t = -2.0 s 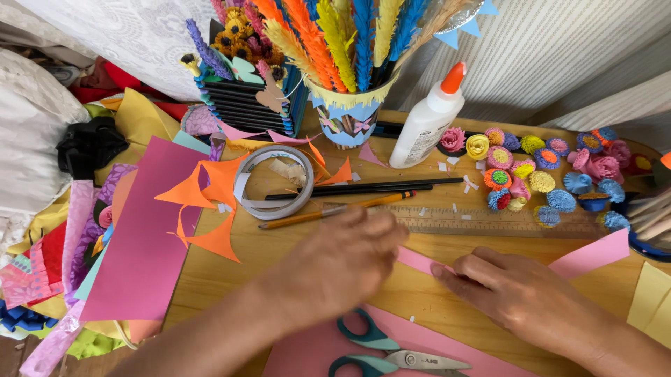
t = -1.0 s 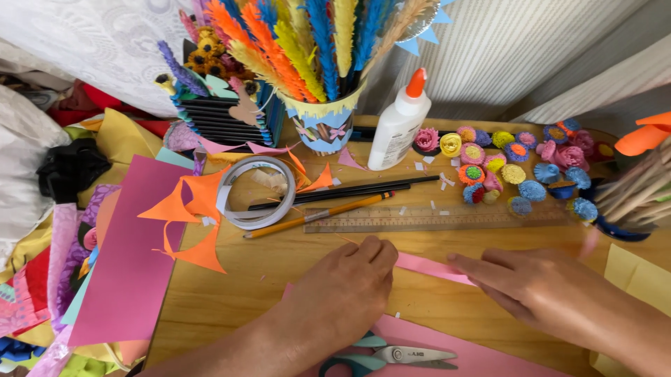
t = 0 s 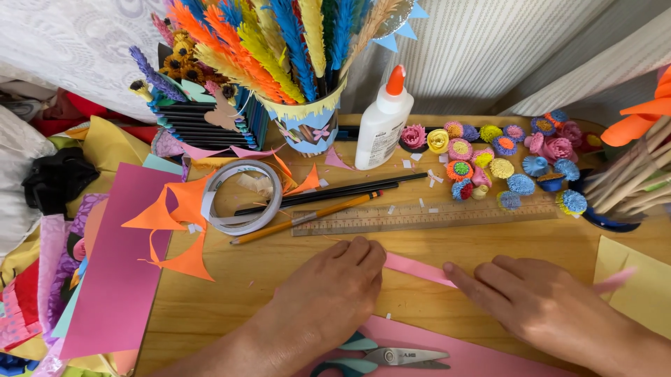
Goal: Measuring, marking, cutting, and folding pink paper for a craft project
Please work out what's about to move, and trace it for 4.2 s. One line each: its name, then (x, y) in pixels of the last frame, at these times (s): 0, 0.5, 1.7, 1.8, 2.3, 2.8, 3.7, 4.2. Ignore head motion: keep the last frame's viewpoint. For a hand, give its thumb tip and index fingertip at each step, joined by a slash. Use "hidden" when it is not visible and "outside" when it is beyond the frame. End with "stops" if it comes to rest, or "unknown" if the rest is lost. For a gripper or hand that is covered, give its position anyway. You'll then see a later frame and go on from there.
long pink paper strip: (440, 276) (443, 278) (425, 272) (425, 272) (425, 271) (424, 271) (435, 281) (432, 279)
left hand: (366, 285)/(367, 272) (366, 285)/(365, 276) (378, 283)/(393, 256) (378, 282)/(393, 255) (376, 279)/(392, 254) (373, 278)/(387, 255) (375, 287)/(375, 279) (376, 287)/(376, 278)
right hand: (506, 297)/(452, 264) (478, 289)/(444, 270) (469, 295)/(437, 268) (469, 295)/(436, 268) (470, 293)/(435, 266) (499, 292)/(432, 272) (486, 293)/(449, 275) (487, 299)/(446, 276)

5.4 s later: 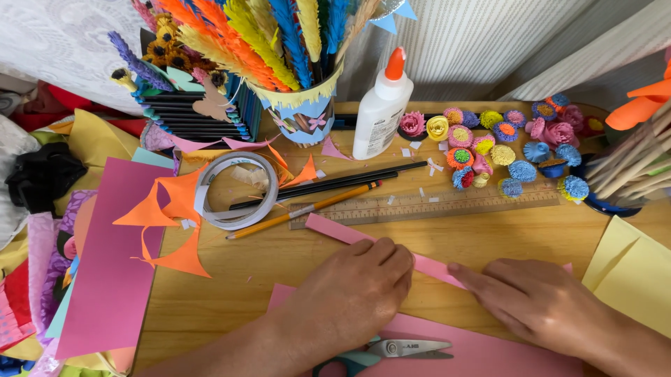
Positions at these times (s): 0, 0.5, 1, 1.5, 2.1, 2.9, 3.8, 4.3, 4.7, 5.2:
long pink paper strip: (434, 269) (434, 269) (433, 269) (423, 279) (427, 279) (424, 280) (422, 281) (424, 282) (422, 269) (364, 245)
left hand: (392, 281)/(400, 272) (389, 283)/(400, 270) (389, 281)/(399, 270) (407, 291)/(408, 283) (395, 297)/(392, 295) (391, 300)/(392, 292) (388, 302)/(390, 293) (394, 300)/(390, 293) (400, 276)/(401, 268) (397, 283)/(396, 285)
right hand: (481, 290)/(451, 269) (490, 294)/(459, 274) (488, 293)/(453, 272) (482, 310)/(438, 274) (503, 308)/(470, 283) (510, 316)/(470, 289) (503, 338)/(467, 292) (503, 332)/(466, 292) (478, 298)/(447, 271) (487, 295)/(452, 268)

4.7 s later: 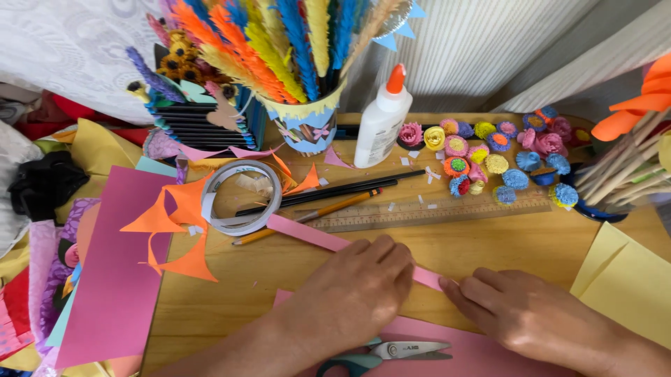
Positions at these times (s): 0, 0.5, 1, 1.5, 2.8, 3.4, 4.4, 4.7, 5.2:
long pink paper strip: (419, 274) (363, 252) (366, 256) (368, 256) (370, 262) stops
left hand: (398, 281)/(399, 273) (396, 288)/(394, 290) (395, 295)/(391, 294) (393, 297)/(392, 293) (425, 303)/(429, 292) (418, 306)/(413, 304) (415, 306)/(416, 292) (415, 304)/(415, 293) (416, 308)/(421, 293)
right hand: (474, 302)/(443, 276) (482, 299)/(448, 273) (502, 312)/(467, 283) (498, 308)/(465, 285) (474, 311)/(447, 286) (491, 310)/(466, 294) (504, 314)/(472, 293) (505, 314)/(469, 294) (500, 312)/(467, 294)

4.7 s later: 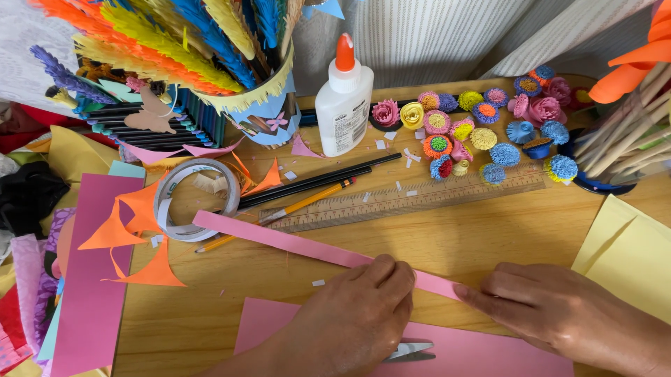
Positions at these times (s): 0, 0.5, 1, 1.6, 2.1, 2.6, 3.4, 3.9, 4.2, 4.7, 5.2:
long pink paper strip: (346, 259) (346, 259) (346, 257) (346, 256) (345, 257) (329, 255) (384, 276) (336, 260) (371, 233) (347, 255) outside
left hand: (396, 301)/(397, 289) (397, 305)/(404, 288) (412, 312)/(435, 273) (417, 322)/(434, 272) (412, 312)/(433, 273) (419, 305)/(422, 286) (380, 279)/(372, 274) (328, 261)/(317, 267) (355, 254)/(357, 260) (390, 196)/(411, 207) (378, 284)/(391, 304)
right hand: (497, 305)/(457, 286) (491, 303)/(454, 286) (494, 309)/(465, 290) (506, 312)/(477, 293) (514, 315)/(478, 293) (449, 295)/(470, 295) (405, 298)/(410, 285) (571, 226)/(552, 219) (578, 279)/(583, 228) (428, 191)/(405, 131) (515, 283)/(480, 226)

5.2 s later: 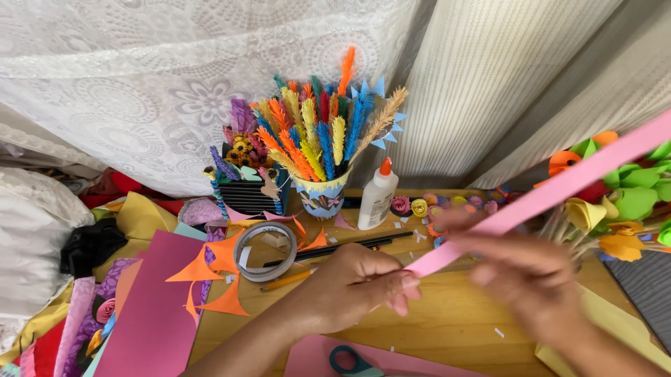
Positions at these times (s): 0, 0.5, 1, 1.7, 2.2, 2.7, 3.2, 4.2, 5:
long pink paper strip: (545, 195) (554, 241) (531, 309) (535, 308) (531, 312) (542, 303) (538, 292) (509, 281) (500, 268)
teal-handled scissors: (356, 365) (356, 365) (356, 365) (366, 367) (357, 356) (339, 354) (402, 258) (382, 264) (373, 255)
left hand: (413, 275)/(417, 297) (376, 234)/(397, 254) (421, 278)/(417, 275) (351, 363)/(346, 357) (354, 350)/(364, 354) (341, 374)/(341, 369) (417, 307)/(402, 273) (375, 317)/(383, 286) (377, 313)/(373, 288)
right hand: (479, 263)/(462, 237) (502, 269)/(491, 264) (433, 295)/(422, 253) (436, 267)/(431, 258) (434, 271)/(427, 267) (445, 260)/(444, 251) (439, 245)/(438, 230) (413, 254)/(417, 244) (408, 249)/(413, 236)

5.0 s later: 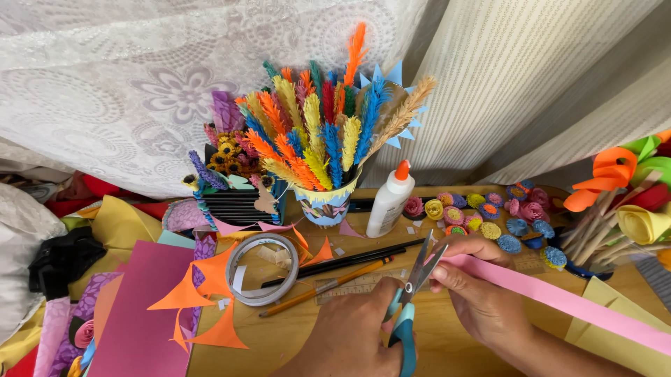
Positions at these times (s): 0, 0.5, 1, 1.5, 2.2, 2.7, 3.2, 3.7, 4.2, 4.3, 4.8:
long pink paper strip: (556, 298) (551, 297) (552, 300) (555, 305) (559, 307) (559, 309) (560, 311) (561, 311) (560, 315) stops
left hand: (403, 346)/(395, 315) (405, 344)/(395, 316) (398, 343)/(392, 318) (387, 342)/(390, 315) (392, 347)/(391, 319) stops

